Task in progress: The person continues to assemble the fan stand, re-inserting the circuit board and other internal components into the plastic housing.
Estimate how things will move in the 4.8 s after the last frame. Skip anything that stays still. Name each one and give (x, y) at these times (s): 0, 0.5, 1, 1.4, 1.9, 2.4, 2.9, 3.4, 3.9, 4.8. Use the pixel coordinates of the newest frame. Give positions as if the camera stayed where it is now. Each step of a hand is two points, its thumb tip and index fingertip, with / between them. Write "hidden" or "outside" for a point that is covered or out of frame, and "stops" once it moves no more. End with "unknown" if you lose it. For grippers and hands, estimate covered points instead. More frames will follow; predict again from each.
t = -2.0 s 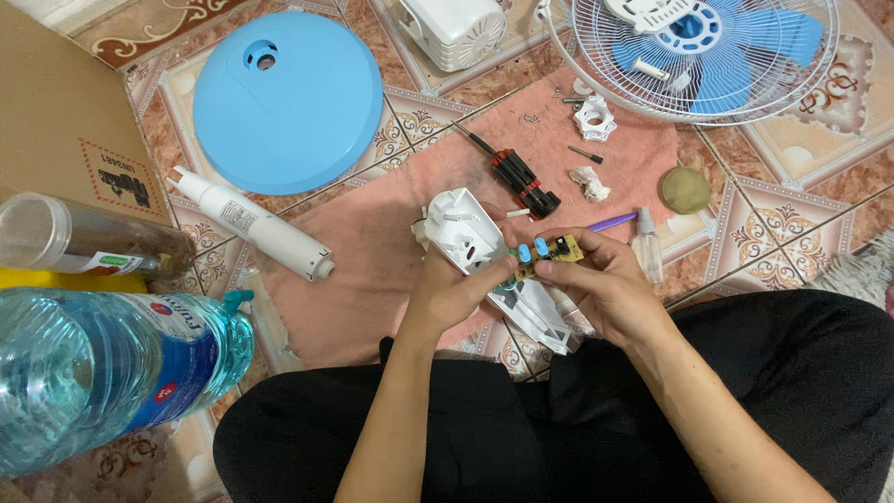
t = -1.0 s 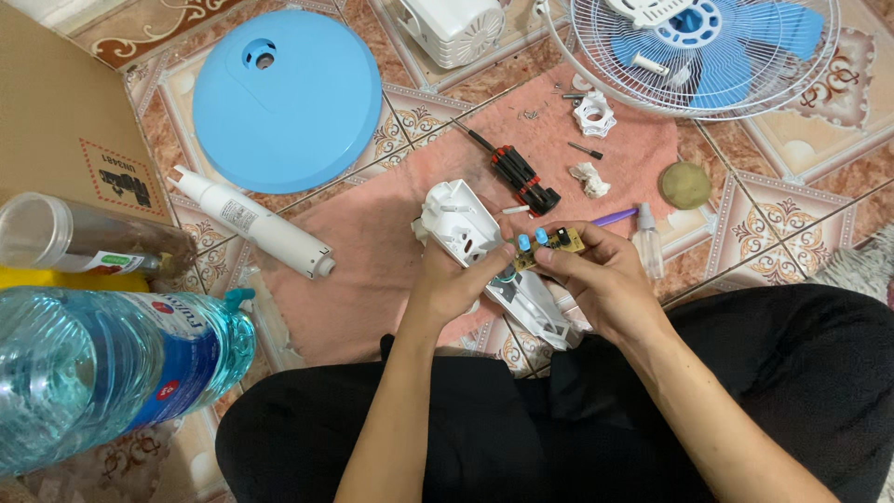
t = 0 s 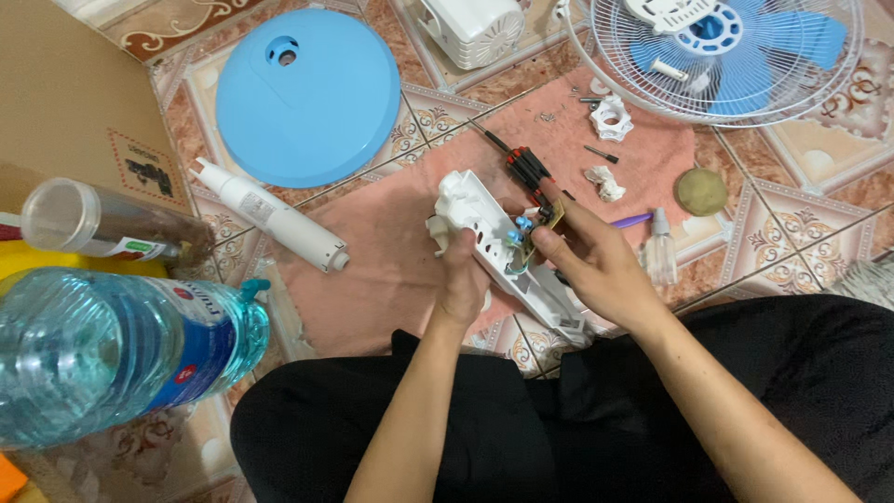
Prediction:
long white plastic fan stand housing: (508, 260) (504, 256) (488, 250) stops
small green and tan circuit board: (536, 228) (509, 203) (495, 198) (486, 197) (490, 192) (491, 192) (492, 197) (494, 198) stops
left hand: (478, 239)/(518, 206) (473, 192)/(490, 180) (477, 176)/(471, 168) (458, 179)/(466, 176) (464, 179)/(475, 177) (476, 177)/(479, 172) (473, 189)/(488, 194) (479, 186)/(494, 196) (510, 231)/(505, 213) (512, 221)/(497, 206)
right hand: (541, 234)/(542, 187) (499, 204)/(511, 217) (480, 186)/(495, 222) (475, 190)/(496, 161) (485, 195)/(489, 155) (488, 188)/(492, 157) (487, 194)/(493, 158) (490, 197)/(497, 161) (495, 191)/(506, 158) (493, 189)/(502, 161)

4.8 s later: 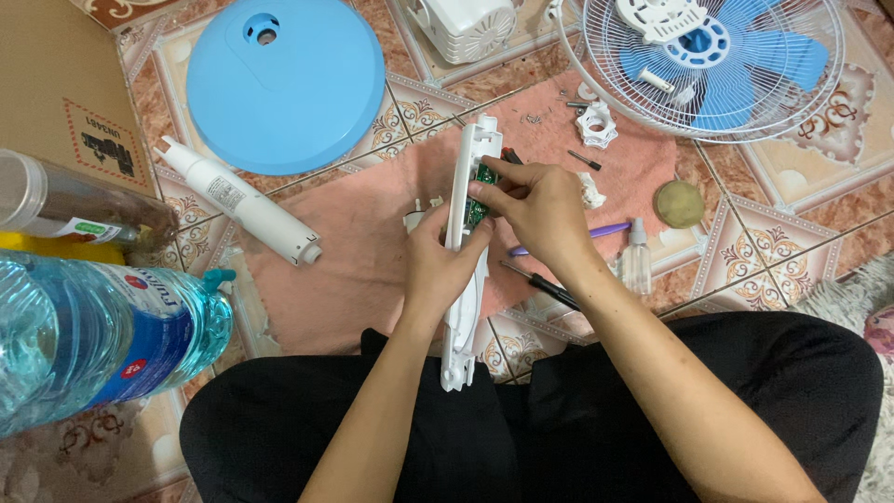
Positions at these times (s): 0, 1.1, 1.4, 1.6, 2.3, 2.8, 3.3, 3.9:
long white plastic fan stand housing: (468, 254) (468, 258) (467, 258) (467, 258) (477, 254) (480, 258) stops
left hand: (492, 224)/(478, 207) (494, 229)/(475, 210) (491, 227)/(474, 203) (489, 226)/(472, 205) (482, 206)/(482, 199) stops
right hand: (475, 189)/(486, 161) (474, 186)/(481, 165) (474, 189)/(486, 169) (473, 186)/(485, 168) (473, 182)/(498, 159) (489, 176)/(491, 172) (492, 183)/(499, 178) (487, 182)/(494, 180)

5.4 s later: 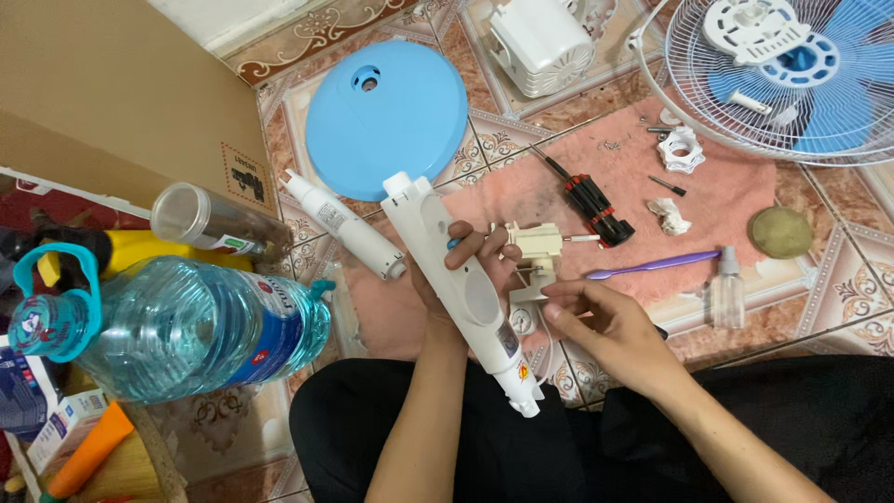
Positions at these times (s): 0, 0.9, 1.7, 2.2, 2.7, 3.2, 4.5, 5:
long white plastic fan stand housing: (461, 286) (524, 264) (517, 278) (520, 275) (520, 274) (539, 279) stops
small green and tan circuit board: hidden (499, 214) (494, 224) (499, 224) (498, 222) (527, 230) (533, 234) (533, 236)
tiny metal screw: hidden hidden hidden hidden (619, 152) (575, 210) (534, 211) hidden
left hand: (410, 254)/(451, 231) (504, 230)/(512, 222) (508, 216)/(491, 209) (513, 215)/(497, 212) (505, 216)/(492, 213) (531, 229)/(511, 211) (539, 239)/(519, 218) (544, 241)/(524, 221)
right hand: (547, 315)/(541, 291) (542, 313)/(554, 264) (653, 242)/(655, 228) (629, 150)/(629, 146) (624, 156)/(624, 150) (583, 214)/(579, 201) (542, 218)/(547, 211) (544, 220)/(561, 217)

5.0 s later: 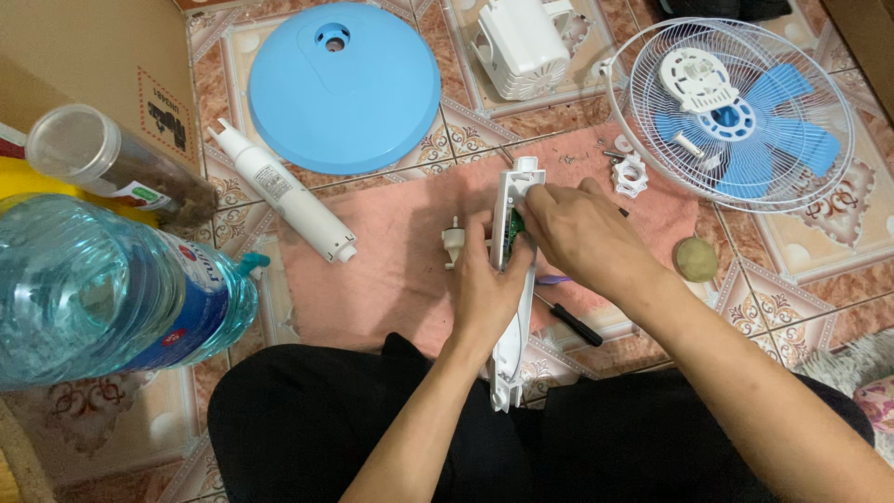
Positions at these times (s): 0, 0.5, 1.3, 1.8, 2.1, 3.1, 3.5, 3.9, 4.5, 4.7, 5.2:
black-handled screwdriver: (568, 319) (568, 319) (602, 258) (595, 244) (596, 244) (597, 218) (592, 224) (587, 220) (588, 225) (592, 215) (594, 228)
left hand: (525, 240)/(505, 217) (508, 225)/(492, 207) (517, 237)/(493, 221) (520, 239)/(497, 223) (521, 238)/(496, 223) (522, 240)/(498, 223) (520, 240)/(496, 222) (512, 241)/(490, 222) (515, 243)/(491, 224) stops
right hand: (526, 218)/(541, 218) (565, 222)/(582, 248) (603, 265)/(599, 240) (605, 244)/(598, 227) (603, 244)/(596, 227) (619, 226)/(605, 211) (611, 219)/(615, 228) (604, 240)/(607, 212) (611, 249)/(613, 219) (606, 225)/(608, 205) (603, 243)/(601, 219)

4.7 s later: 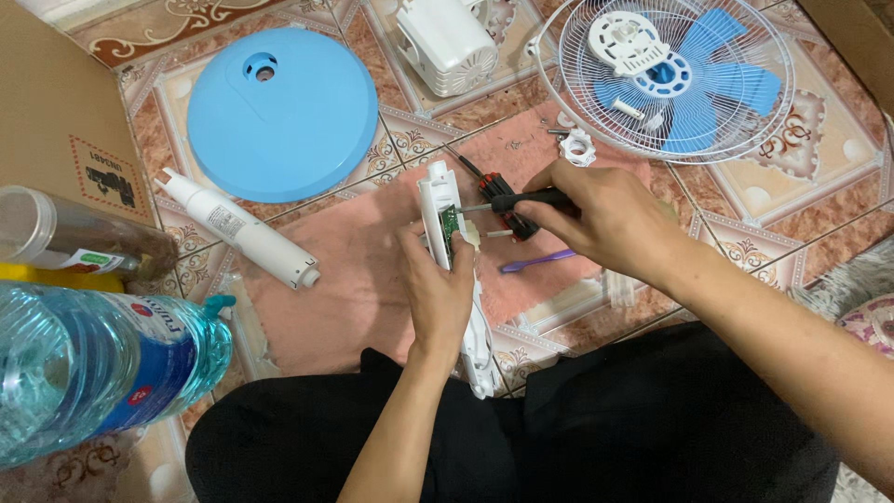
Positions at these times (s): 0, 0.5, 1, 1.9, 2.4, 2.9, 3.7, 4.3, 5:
long white plastic fan stand housing: (457, 279) (461, 281) (468, 280) (473, 280) (471, 282) (476, 281) (472, 281) (476, 284) (480, 281)
small green and tan circuit board: (448, 232) (455, 233) (464, 235) (473, 235) (469, 236) (473, 238) (466, 235) (472, 240) (480, 240)
black-handled screwdriver: (520, 201) (522, 215) (517, 222) (536, 221) (528, 224) (525, 227) (538, 229) (546, 234) (551, 236)
left hand: (454, 240)/(428, 226) (460, 240)/(433, 227) (467, 241)/(441, 227) (474, 243)/(451, 225) (473, 246)/(449, 229) (478, 244)/(452, 226) (469, 240)/(441, 226) (475, 244)/(447, 225) (486, 248)/(458, 229)
right hand: (529, 211)/(529, 190) (526, 229)/(523, 205) (535, 231)/(516, 214) (528, 202)/(535, 240) (540, 229)/(527, 222) (536, 244)/(535, 233) (517, 217)/(512, 221) (517, 218)/(533, 231) (533, 219)/(548, 240)

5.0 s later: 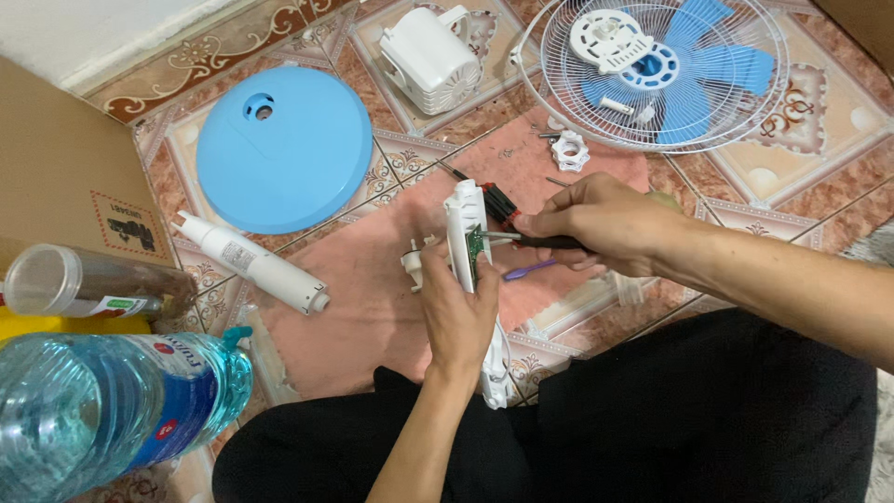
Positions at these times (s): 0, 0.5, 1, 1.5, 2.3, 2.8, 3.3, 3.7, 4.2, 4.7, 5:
long white plastic fan stand housing: (479, 292) (481, 293) (487, 294) (459, 291) (455, 280) (453, 277) (463, 286) (477, 285) (483, 277) (483, 282) (484, 287)
small green and tan circuit board: (475, 251) (476, 254) (486, 257) (439, 244) (440, 239) (437, 233) (439, 231) (459, 237) (469, 236) (478, 240) (481, 245)
black-handled screwdriver: (542, 242) (544, 248) (554, 252) (560, 203) (523, 151) (534, 146) (614, 225) (568, 256) (515, 240) (515, 240) (521, 232)
tiny metal screw: hidden hidden hidden hidden hidden hidden (572, 230) (522, 260) (479, 247) (483, 258) hidden
left hand: (481, 259)/(452, 243) (482, 263)/(453, 244) (491, 265)/(464, 251) (444, 242)/(422, 240) (439, 247)/(431, 218) (453, 246)/(449, 228) (453, 249)/(451, 231) (461, 251)/(440, 234) (476, 269)/(474, 238) (488, 261)/(483, 246) (490, 258)/(485, 236)
right hand: (522, 227)/(540, 246) (528, 268)/(529, 241) (543, 243)/(546, 259) (532, 208)/(524, 195) (520, 160)/(524, 151) (525, 154)/(533, 152) (571, 231)/(575, 220) (521, 263)/(526, 247) (477, 253)/(484, 238) (487, 260)/(494, 246) (492, 266)/(509, 246)

